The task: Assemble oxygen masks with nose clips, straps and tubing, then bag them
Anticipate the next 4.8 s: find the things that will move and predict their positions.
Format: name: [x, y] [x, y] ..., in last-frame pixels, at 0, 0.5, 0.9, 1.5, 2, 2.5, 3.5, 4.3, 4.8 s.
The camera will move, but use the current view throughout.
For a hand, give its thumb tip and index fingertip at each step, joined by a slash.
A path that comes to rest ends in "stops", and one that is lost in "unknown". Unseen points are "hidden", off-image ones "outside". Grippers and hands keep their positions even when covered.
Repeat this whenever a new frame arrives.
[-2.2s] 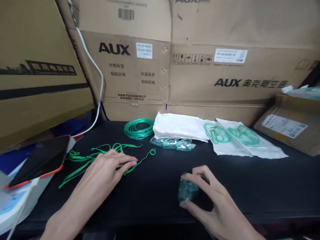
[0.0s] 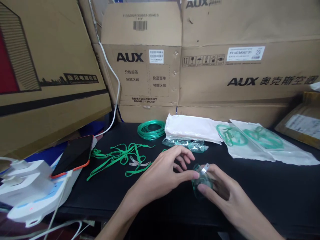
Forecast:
clear green oxygen mask: [202, 181] [200, 179] [203, 180] [203, 186] [198, 181] [203, 178] [197, 192] [196, 189] [196, 189]
silver metal nose clip: [205, 169] [207, 172] [204, 181] [205, 190] [206, 179] [207, 169] [196, 191] stops
left hand: [201, 177]/[197, 163] [200, 180]/[201, 182] [199, 186]/[203, 185] [197, 195]/[204, 195] [203, 196]/[203, 192] [207, 174]/[204, 179] [194, 198]/[198, 197] [192, 196]/[198, 194] [192, 196]/[196, 194]
right hand: [197, 184]/[196, 180] [208, 175]/[206, 175] [209, 176]/[210, 181] [209, 182]/[213, 193] [203, 183]/[206, 193] [206, 173]/[200, 160] [196, 195]/[197, 189] [195, 196]/[196, 194] [196, 198]/[197, 199]

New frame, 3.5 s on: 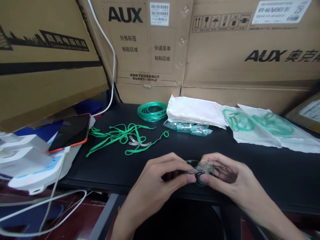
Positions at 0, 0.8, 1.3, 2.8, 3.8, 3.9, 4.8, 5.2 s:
clear green oxygen mask: [199, 173] [198, 169] [198, 169] [208, 191] [209, 194] [209, 194] [204, 193] [206, 193]
silver metal nose clip: [198, 171] [197, 171] [199, 171] [208, 196] [210, 199] [211, 199] [206, 200] [207, 200]
left hand: [195, 178]/[199, 177] [193, 175]/[200, 175] [193, 176]/[197, 174] [203, 197]/[206, 198] [192, 185]/[204, 200] [191, 186]/[206, 199] [199, 190]/[207, 197] [194, 190]/[203, 200]
right hand: [198, 175]/[199, 169] [197, 176]/[197, 174] [198, 178]/[199, 179] [210, 193]/[214, 200] [208, 195]/[213, 211] [208, 194]/[215, 211] [203, 196]/[208, 194] [206, 194]/[214, 206]

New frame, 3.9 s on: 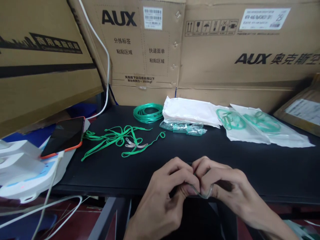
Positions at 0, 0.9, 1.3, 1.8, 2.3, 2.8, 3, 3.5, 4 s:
clear green oxygen mask: [204, 191] [199, 190] [200, 190] [192, 175] [197, 161] [204, 156] [201, 159] [202, 161] [200, 159]
silver metal nose clip: [206, 195] [199, 198] [201, 197] [200, 175] [199, 159] [199, 148] [194, 150] [191, 152] [189, 152]
green elastic strap: [145, 148] [145, 148] [145, 148] [145, 148] [145, 148] [145, 148] [140, 152] [143, 143] [116, 55]
left hand: [187, 185]/[201, 196] [195, 188]/[201, 194] [190, 188]/[198, 197] unknown
right hand: [203, 191]/[209, 206] [198, 193]/[203, 190] [201, 191]/[208, 202] [206, 182]/[210, 201] [207, 156]/[197, 148] [202, 159]/[199, 144] [198, 165]/[194, 149] [200, 166]/[193, 151] [201, 165]/[194, 150]

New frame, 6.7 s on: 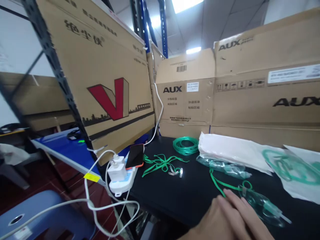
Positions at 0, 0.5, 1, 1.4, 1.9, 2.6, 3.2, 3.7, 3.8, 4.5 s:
clear green oxygen mask: [261, 206] [261, 206] [271, 201] [259, 197] [255, 197] [249, 205] [256, 221] [255, 211] [255, 210] [254, 208]
silver metal nose clip: [244, 192] [250, 190] [258, 187] [254, 183] [249, 184] hidden hidden hidden hidden hidden
green elastic strap: hidden [221, 185] [217, 179] [221, 175] [221, 176] [222, 176] [224, 178] [223, 177] [223, 177] [235, 182]

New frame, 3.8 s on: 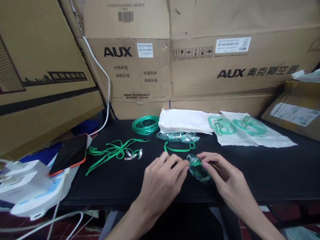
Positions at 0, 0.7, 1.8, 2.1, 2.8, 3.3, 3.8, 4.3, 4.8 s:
clear green oxygen mask: [199, 169] [198, 169] [199, 177] [199, 179] [203, 177] [205, 178] [199, 174] [207, 181] [206, 180]
green elastic strap: [175, 151] [184, 152] [196, 181] [198, 185] [208, 181] [206, 182] [202, 171] [188, 185] [192, 193]
left hand: [186, 165]/[189, 166] [187, 167]/[194, 167] [193, 164]/[199, 170] [193, 166]/[199, 173] [199, 169]/[201, 171] [202, 176]/[205, 180] [199, 168]/[203, 169] [173, 150]/[184, 149] [185, 163]/[197, 164]
right hand: [204, 163]/[203, 167] [203, 165]/[200, 168] [203, 167]/[203, 174] [203, 168]/[203, 176] [205, 162]/[202, 160] [209, 160]/[209, 165] [203, 168]/[198, 163] [211, 187]/[204, 166] [209, 184]/[201, 171]

